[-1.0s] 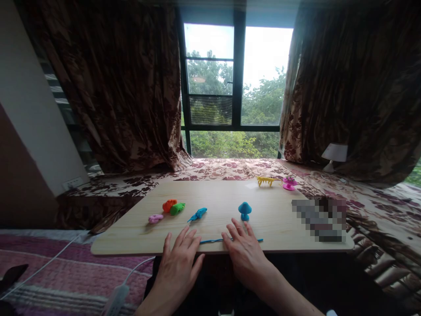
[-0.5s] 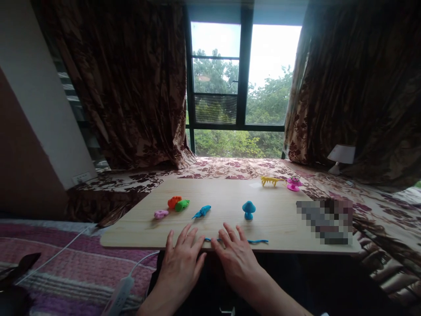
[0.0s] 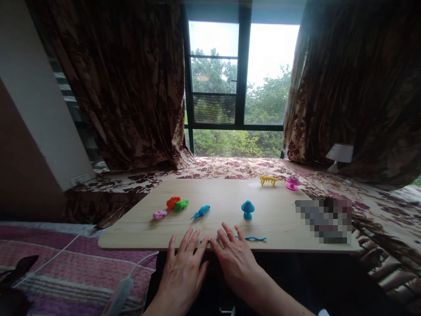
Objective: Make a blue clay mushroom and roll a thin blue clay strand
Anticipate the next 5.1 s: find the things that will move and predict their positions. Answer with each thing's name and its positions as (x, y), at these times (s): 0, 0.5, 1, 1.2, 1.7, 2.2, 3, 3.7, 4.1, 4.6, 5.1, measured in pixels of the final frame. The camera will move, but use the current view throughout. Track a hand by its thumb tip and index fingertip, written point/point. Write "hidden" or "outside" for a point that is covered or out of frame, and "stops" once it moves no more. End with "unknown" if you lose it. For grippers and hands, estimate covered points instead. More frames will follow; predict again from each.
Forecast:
thin blue clay strand: (226, 239) (228, 236) (225, 235) (225, 234) (225, 232) (226, 235) (224, 233) (220, 226) (219, 226) (219, 229) (221, 231)
left hand: (203, 256)/(211, 238) (201, 258)/(208, 238) (199, 254)/(207, 232) (196, 253)/(203, 233) (196, 254)/(204, 236) (196, 255)/(203, 237) (189, 253)/(196, 235) (195, 241)/(200, 229) (202, 233)/(205, 237) (190, 226)/(195, 221) (242, 235)/(242, 224)
right hand: (217, 258)/(211, 238) (218, 256)/(212, 238) (219, 253)/(213, 233) (215, 253)/(209, 233) (209, 253)/(205, 237) (211, 256)/(205, 238) (206, 251)/(201, 237) (220, 242)/(209, 225) (245, 239)/(231, 228) (255, 226)/(251, 224) (259, 233)/(248, 222)

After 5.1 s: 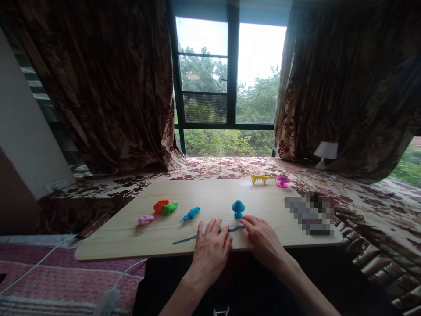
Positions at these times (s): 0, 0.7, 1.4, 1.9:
left hand: (231, 237)/(232, 225) (215, 262)/(215, 232) (202, 268)/(206, 235) (195, 263)/(201, 234)
right hand: (248, 233)/(238, 223) (229, 267)/(229, 234) (230, 266)/(231, 233) (241, 262)/(240, 232)

